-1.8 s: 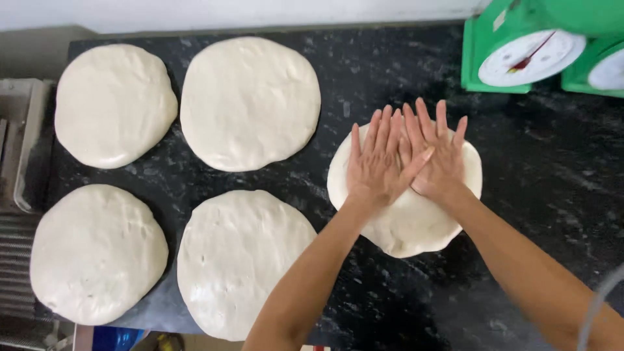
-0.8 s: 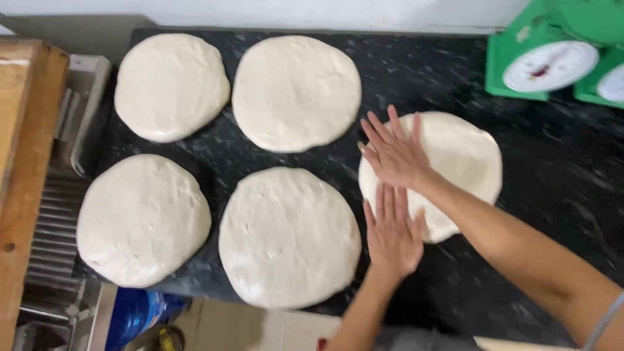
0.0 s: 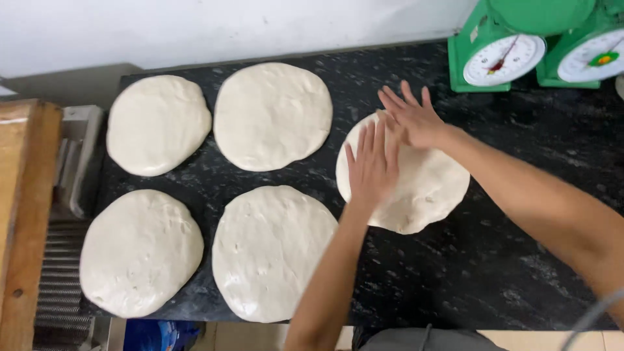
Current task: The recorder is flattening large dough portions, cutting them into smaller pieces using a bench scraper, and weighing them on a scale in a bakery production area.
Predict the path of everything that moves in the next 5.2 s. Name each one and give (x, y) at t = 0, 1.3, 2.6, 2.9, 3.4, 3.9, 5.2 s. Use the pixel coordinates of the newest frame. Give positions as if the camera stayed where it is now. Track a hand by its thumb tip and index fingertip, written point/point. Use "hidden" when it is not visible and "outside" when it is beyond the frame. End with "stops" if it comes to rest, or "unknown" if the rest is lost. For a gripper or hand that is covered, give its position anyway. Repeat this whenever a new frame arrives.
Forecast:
large flattened dough round: (403, 173) (416, 193) (418, 183) (411, 198) (413, 189) (413, 186) (401, 182)
left hand: (392, 146)/(377, 123) (435, 202)/(420, 167) (394, 174)/(380, 145) (384, 190)/(369, 162) (402, 196)/(380, 169) (399, 135)/(389, 107) (394, 146)/(389, 117)
right hand: (386, 126)/(381, 95) (424, 168)/(428, 136) (393, 168)/(400, 138) (391, 186)/(400, 154) (392, 185)/(394, 153) (394, 145)/(398, 116) (413, 151)/(408, 125)

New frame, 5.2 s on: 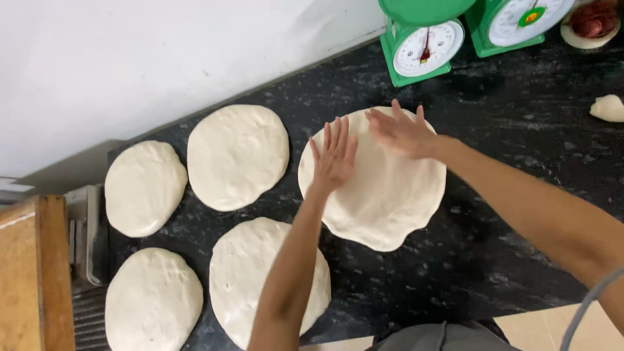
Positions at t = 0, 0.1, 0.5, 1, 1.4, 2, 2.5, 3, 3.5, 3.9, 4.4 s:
large flattened dough round: (373, 177) (373, 176) (385, 178) (387, 185) (385, 189) (382, 173) (376, 172) (379, 179) (376, 187) (385, 194) (382, 188)
left hand: (357, 146)/(345, 120) (368, 163)/(350, 137) (356, 181)/(351, 155) (369, 219)/(363, 191) (372, 225)/(363, 197) (376, 205)/(383, 213) (360, 228)/(363, 227) (353, 220)/(358, 219) (386, 205)/(375, 178) (372, 199)/(361, 174) (368, 182)/(361, 156)
right hand: (376, 146)/(367, 122) (375, 159)/(366, 133) (371, 193)/(364, 162) (378, 229)/(370, 189) (393, 247)/(378, 210) (420, 190)/(416, 189) (435, 211)/(433, 206) (423, 210)/(422, 200) (389, 194)/(387, 164) (374, 190)/(371, 160) (391, 178)/(393, 146)

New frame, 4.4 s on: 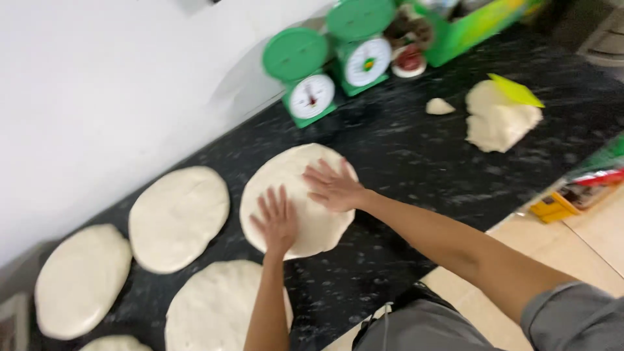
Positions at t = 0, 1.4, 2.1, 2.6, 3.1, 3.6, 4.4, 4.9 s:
large flattened dough round: (299, 200) (356, 151) stops
lime green bench scraper: (517, 92) (517, 92) (436, 132) (440, 149) (457, 134) (499, 147) (422, 143) (402, 202)
strip of dough: hidden hidden hidden hidden (529, 110) (517, 134) (418, 162) (424, 149)
left hand: (291, 202)/(281, 184) (531, 140)/(507, 132) (520, 109)/(497, 117) (545, 113)/(527, 124) (549, 112)/(521, 108) (549, 128)/(507, 134) (404, 193)/(383, 194) (416, 190)/(403, 180)
right hand: (308, 193)/(303, 169) (530, 61)/(521, 55) (513, 98)/(503, 93) (519, 108)/(507, 108) (528, 95)/(511, 94) (553, 104)/(530, 109) (431, 128)/(434, 127) (407, 179)/(406, 167)

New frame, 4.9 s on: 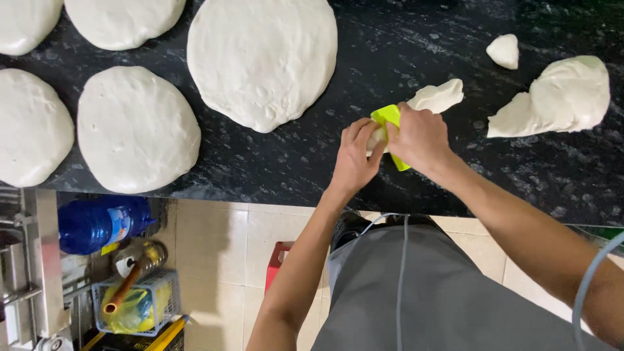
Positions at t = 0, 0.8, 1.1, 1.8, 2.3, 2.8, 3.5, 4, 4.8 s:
lime green bench scraper: (393, 136) (431, 116) (429, 117) (430, 124) (396, 134) (368, 140) (402, 114) (413, 113) (517, 99)
small dough ball: (373, 141) (360, 182) (359, 153) (340, 152) (364, 144) (355, 150) (327, 128) (332, 163) outside
left hand: (380, 145)/(376, 124) (373, 167)/(365, 165) (372, 144)/(365, 147) (354, 155)/(339, 139) (373, 154)/(365, 129) (365, 159)/(355, 138) (348, 126)/(339, 131) (347, 163)/(336, 154) outside
right hand: (384, 126)/(398, 111) (421, 104)/(433, 94) (420, 105)/(431, 97) (423, 114)/(435, 107) (393, 132)/(403, 128) (368, 147)/(379, 143) (397, 109)/(410, 105) (413, 107)/(423, 102) (526, 86)/(527, 83)

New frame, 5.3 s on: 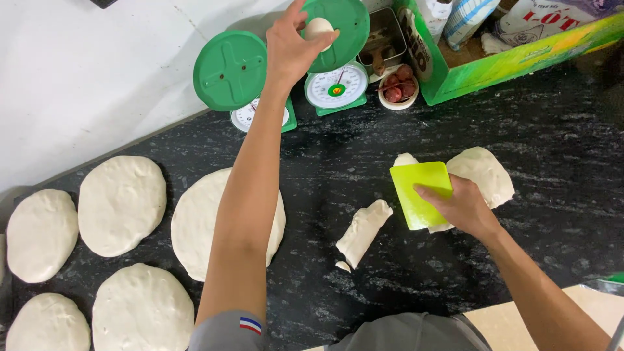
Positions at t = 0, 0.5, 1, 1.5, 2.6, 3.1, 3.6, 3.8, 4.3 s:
lime green bench scraper: (423, 195) (370, 240) (338, 272) (341, 249) (383, 227) (358, 232) (365, 238) stops
small dough ball: (319, 32) (317, 166) (316, 286) (302, 311) (183, 328) stops
small dough ball: hidden hidden hidden hidden hidden (341, 245) (337, 312) (297, 267) (321, 261)
left hand: (334, 37)/outside (309, 131)/(293, 127) (331, 286)/(320, 268) (318, 294)/(311, 294) (241, 296)/(232, 286) (346, 244)/(336, 229) (343, 312)/(337, 304) (316, 261)/(307, 261) (340, 252)/(334, 260)
right hand: (418, 190)/(424, 183) (365, 240)/(372, 229) (334, 269)/(342, 262) (334, 247)/(341, 234) (372, 227)/(380, 218) (352, 228)/(360, 217) (355, 236)/(360, 224) (358, 242)/(363, 228) (359, 239)/(366, 225)

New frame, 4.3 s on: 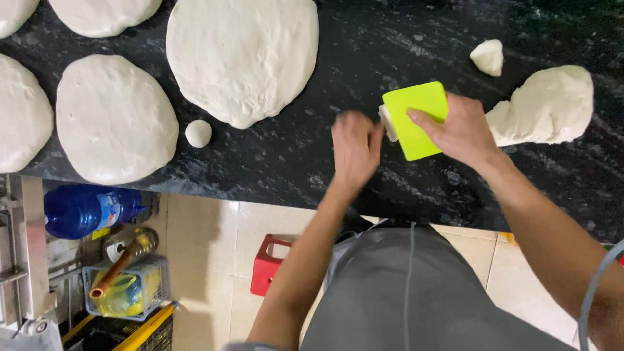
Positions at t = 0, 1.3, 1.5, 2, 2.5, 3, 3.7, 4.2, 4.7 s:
lime green bench scraper: (417, 120) (473, 91) (482, 95) (485, 98) (487, 103) (478, 113) (446, 110) (444, 90) (408, 111)
strip of dough: (392, 121) (392, 121) (392, 121) (392, 121) (392, 121) (392, 121) (392, 121) (420, 105) (450, 80)
small dough ball: (356, 131) outside outside outside outside outside (206, 178) (206, 163) (206, 163)
left hand: (381, 127)/(372, 133) outside outside outside outside outside (216, 172)/(185, 173) (412, 105)/(406, 84) (403, 109)/(403, 99)
right hand: (413, 116)/(422, 107) (472, 81)/(478, 77) (485, 81)/(490, 85) (486, 86)/(487, 86) (489, 91)/(490, 92) (480, 102)/(480, 100) (435, 108)/(442, 96) (434, 84)/(446, 73) (413, 100)/(422, 95)

